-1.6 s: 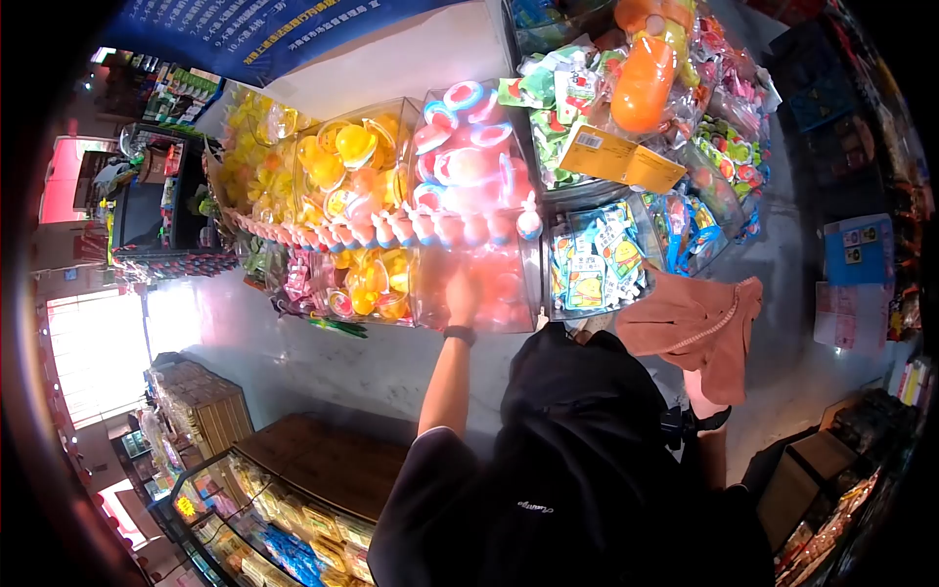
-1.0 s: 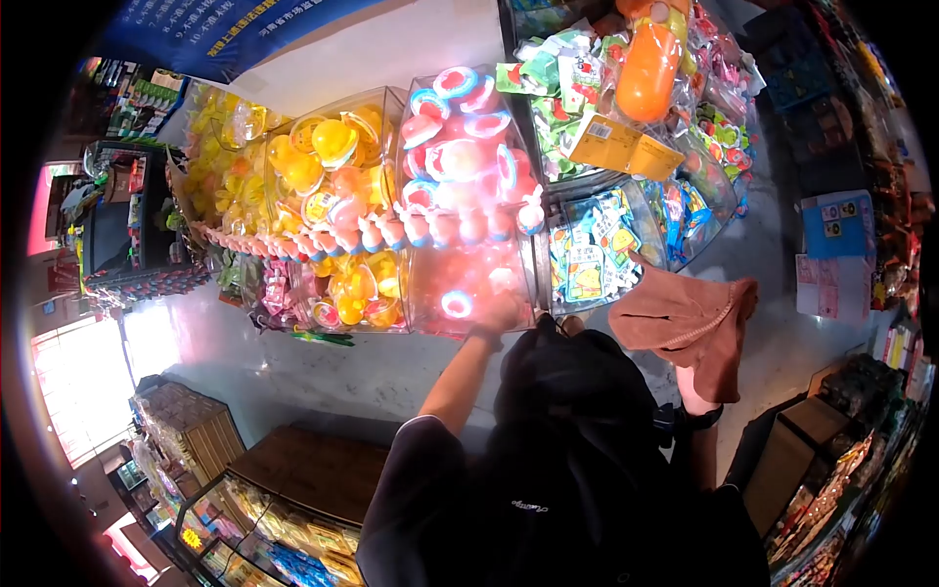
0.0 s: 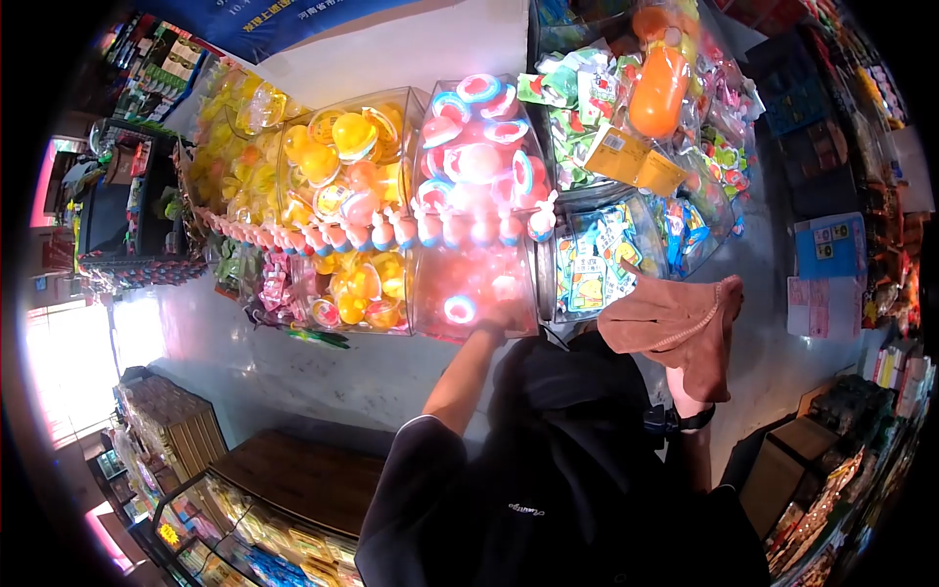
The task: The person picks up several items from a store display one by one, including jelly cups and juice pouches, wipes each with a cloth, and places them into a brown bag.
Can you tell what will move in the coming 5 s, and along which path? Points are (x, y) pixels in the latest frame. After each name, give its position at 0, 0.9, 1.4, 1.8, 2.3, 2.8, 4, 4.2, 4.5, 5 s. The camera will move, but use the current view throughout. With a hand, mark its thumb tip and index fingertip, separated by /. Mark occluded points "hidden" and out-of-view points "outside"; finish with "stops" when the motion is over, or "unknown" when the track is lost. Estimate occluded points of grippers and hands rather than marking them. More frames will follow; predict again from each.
brown cloth: (678, 324) (703, 275) (744, 299) (748, 310) (740, 317) (752, 324) hidden hidden (753, 306) (768, 292)
pink jelly cup: (499, 311) (633, 314) (731, 304) (751, 317) (730, 331) (717, 328) (519, 273) hidden hidden hidden
white and blue juice pouch: hidden hidden hidden hidden hidden hidden hidden hidden (577, 271) (616, 277)
left hand: (523, 325)/(527, 315) (632, 339)/(622, 303) (724, 326)/(729, 288) (740, 340)/(751, 306) (730, 352)/(721, 301) (722, 357)/(706, 305) (533, 271)/(525, 271) (598, 285)/(585, 273) (580, 280)/(572, 272) (629, 285)/(619, 276)
right hand: (696, 327)/(715, 295) (683, 296)/(689, 257) (729, 321)/(745, 286) (723, 340)/(744, 293) (712, 340)/(733, 304) (748, 338)/(757, 306) unknown

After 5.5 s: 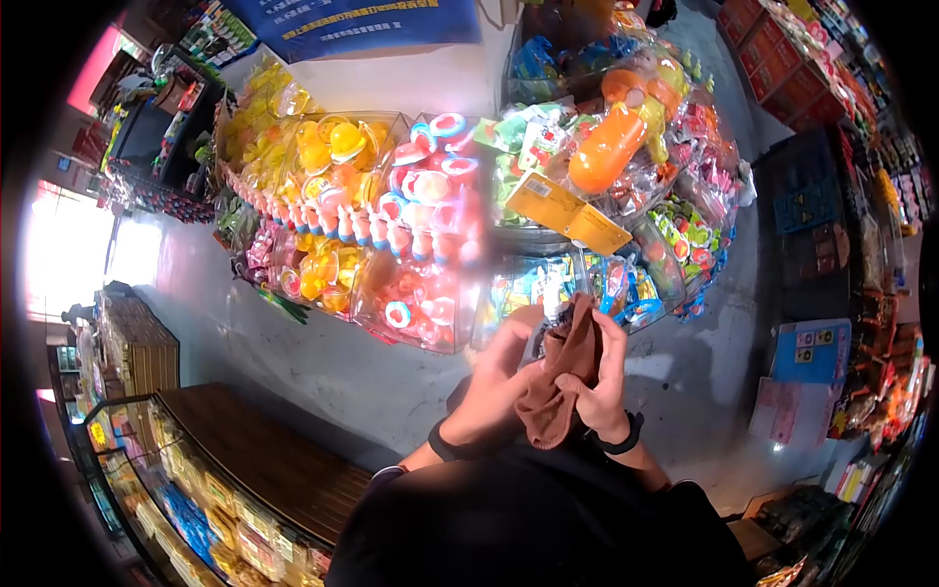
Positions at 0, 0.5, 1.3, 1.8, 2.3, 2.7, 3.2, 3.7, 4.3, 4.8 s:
brown cloth: (563, 373) (589, 368) (608, 348) (614, 357) (691, 355) hidden hidden hidden (586, 385) (596, 357)
white and blue juice pouch: (546, 335) (552, 352) (565, 329) (572, 357) (526, 323) (529, 296) hidden hidden hidden hidden
white and blue juice pouch: hidden hidden hidden hidden hidden hidden hidden (545, 301) (589, 357) (568, 339)
left hand: (545, 366)/(536, 338) (562, 394)/(553, 339) (553, 371)/(553, 333) (575, 382)/(576, 345) (535, 334)/(527, 319) (532, 307)/(532, 295) (565, 297)/(543, 278) (559, 297)/(544, 294) (585, 374)/(587, 361) (552, 368)/(555, 353)
right hand: (560, 373)/(591, 318) (594, 345)/(599, 317) (611, 339)/(608, 308) (620, 345)/(624, 323) (715, 359)/(702, 335) unknown

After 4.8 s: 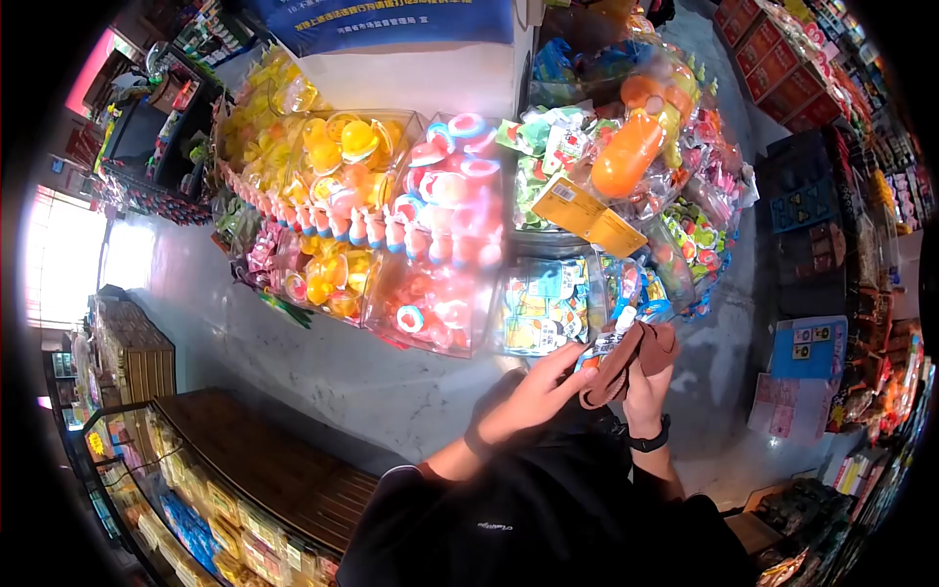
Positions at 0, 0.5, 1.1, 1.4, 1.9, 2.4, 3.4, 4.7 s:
brown cloth: (628, 361) (604, 372) (600, 374) (652, 357) (678, 358) (746, 311) (771, 284) (732, 351)
white and blue juice pouch: (605, 345) (588, 354) (582, 361) (582, 367) (523, 316) (568, 295) hidden hidden
clear jelly bag with blue handles: (631, 291) (631, 291) (631, 291) (631, 291) (631, 291) (631, 291) (685, 282) (714, 310)
left hand: (591, 373)/(591, 359) (581, 373)/(581, 352) (563, 386)/(574, 356) (569, 381)/(574, 345) (532, 335)/(522, 313) (584, 316)/(585, 298) (666, 303)/(665, 290) (707, 339)/(688, 310)
right hand: (628, 353)/(631, 334) (603, 368)/(606, 348) (590, 380)/(606, 356) (645, 354)/(663, 333) (751, 338)/(743, 325) (778, 297)/(772, 286) (785, 284)/(769, 266) (726, 339)/(727, 304)

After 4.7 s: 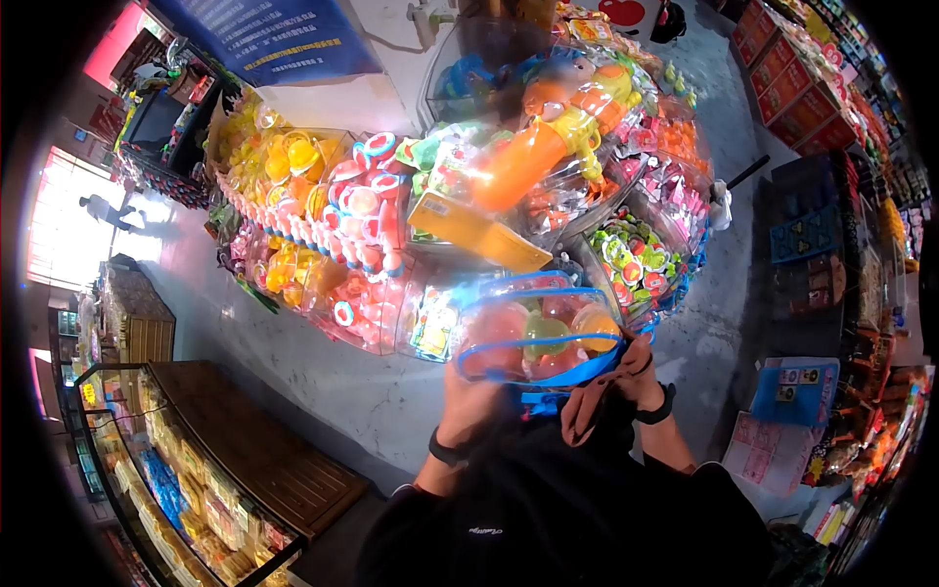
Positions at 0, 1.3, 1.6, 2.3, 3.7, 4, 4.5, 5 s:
brown cloth: (599, 390) (653, 336) (700, 317) (728, 269) (650, 291) (635, 309) (628, 323) (635, 306)
clear jelly bag with blue handles: (537, 338) (546, 328) (565, 299) (544, 295) stops
juice pouch with yellow fruit print: hidden hidden hidden (601, 308) (602, 318) (590, 322) (589, 314) (590, 339)
left hand: (520, 369)/(502, 332) (527, 339)/(543, 312) (574, 310)/(569, 283) (598, 315)/(601, 302) (576, 301)/(573, 296) (600, 326)/(582, 305) (591, 331)/(582, 301) (594, 345)/(589, 323)
right hand: (593, 374)/(597, 334) (713, 319)/(694, 294) (701, 283)/(721, 271) (720, 256)/(736, 231) (633, 297)/(617, 273) (629, 306)/(612, 291) (609, 343)/(596, 315) (633, 307)/(605, 293)

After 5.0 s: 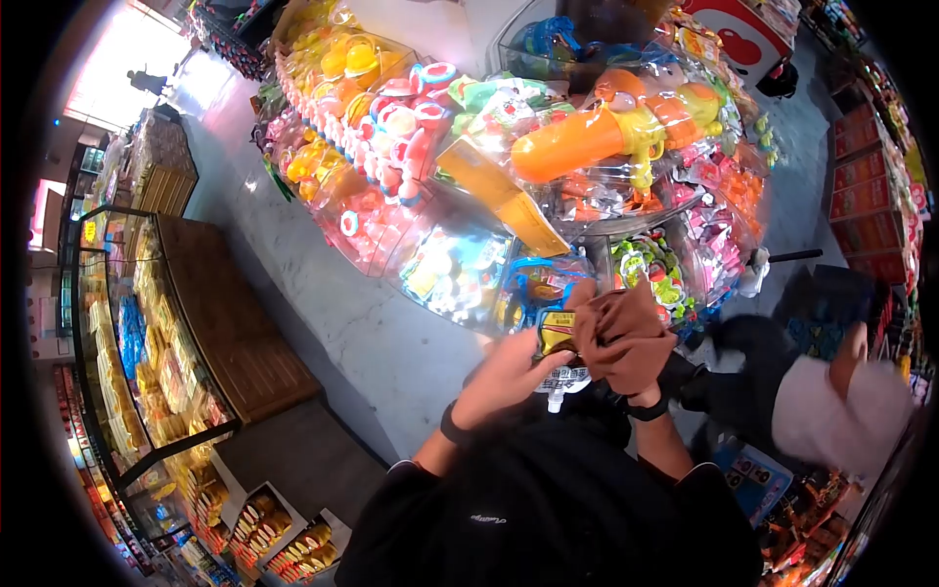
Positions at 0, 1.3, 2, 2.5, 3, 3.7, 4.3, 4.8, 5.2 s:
brown cloth: (622, 336) (647, 325) (549, 341) (517, 328) (475, 339) (505, 350) (458, 338) (531, 338) (565, 362)
juice pouch with yellow fruit print: (559, 349) (453, 283) hidden hidden hidden hidden hidden hidden hidden
pair of white juice pouches: hidden hidden hidden (415, 247) (414, 291) (435, 313) (441, 284) (426, 252) hidden
left hand: (561, 358)/(566, 333) (467, 307)/(467, 298) (429, 264)/(421, 252) (418, 262)/(417, 237) (404, 313)/(416, 287) (425, 319)/(433, 294) (436, 295)/(420, 285) (424, 265)/(423, 253) (427, 266)/(424, 267)
right hand: (619, 336)/(598, 309) (635, 341)/(650, 309) (549, 347)/(573, 326) (549, 346)/(547, 316) (494, 302)/(492, 305) (498, 319)/(501, 324) (445, 315)/(448, 311) (516, 334)/(532, 311) (558, 364)/(578, 347)

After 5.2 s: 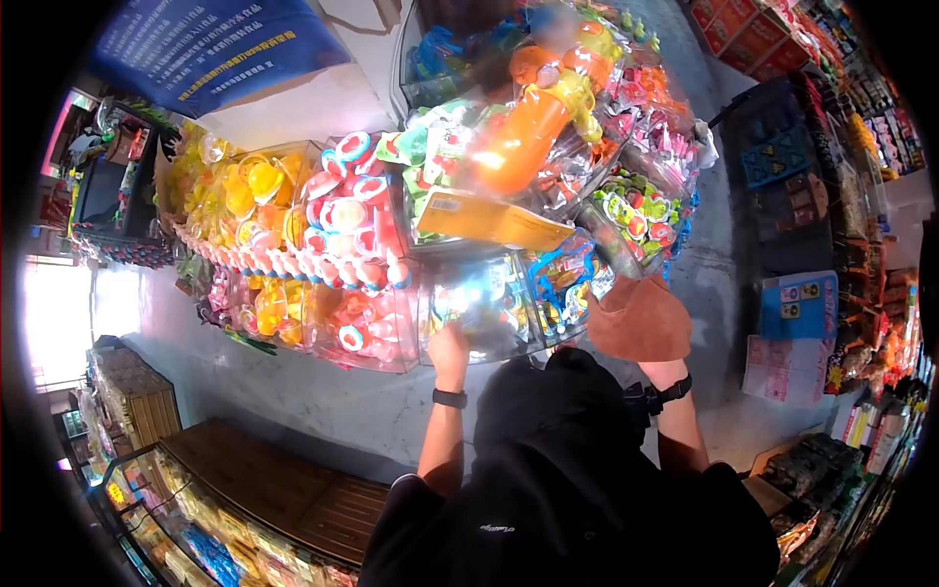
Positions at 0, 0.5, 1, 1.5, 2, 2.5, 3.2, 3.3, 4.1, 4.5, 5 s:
brown cloth: (638, 320) (595, 334) (592, 363) (604, 358) (592, 371) (629, 330) (673, 282) (694, 268) (737, 220) (736, 222) (750, 246)
white and yellow juice pouch: (449, 317) (530, 326) (531, 343) (544, 333) (533, 335) (470, 303) hidden hidden hidden hidden hidden
dark juice pouch with white cap: hidden hidden hidden hidden hidden hidden hidden hidden (574, 181) (640, 188) (723, 241)
left hand: (459, 327)/(456, 330) (522, 331)/(519, 333) (505, 342)/(510, 342) (544, 356)/(541, 345) (528, 357)/(519, 336) (487, 318)/(475, 318) (572, 268)/(570, 252) (593, 245)/(591, 223) (587, 190)/(590, 188) (639, 209)/(645, 203) (719, 247)/(712, 244)
right hand: (635, 326)/(639, 301) (554, 320)/(547, 295) (560, 363)/(562, 356) (566, 337)/(566, 336) (557, 359)/(554, 352) (628, 307)/(617, 309) (707, 272)/(690, 257) (721, 256)/(702, 243) (753, 195)/(734, 191) (741, 197)/(718, 199) (731, 254)/(725, 222)

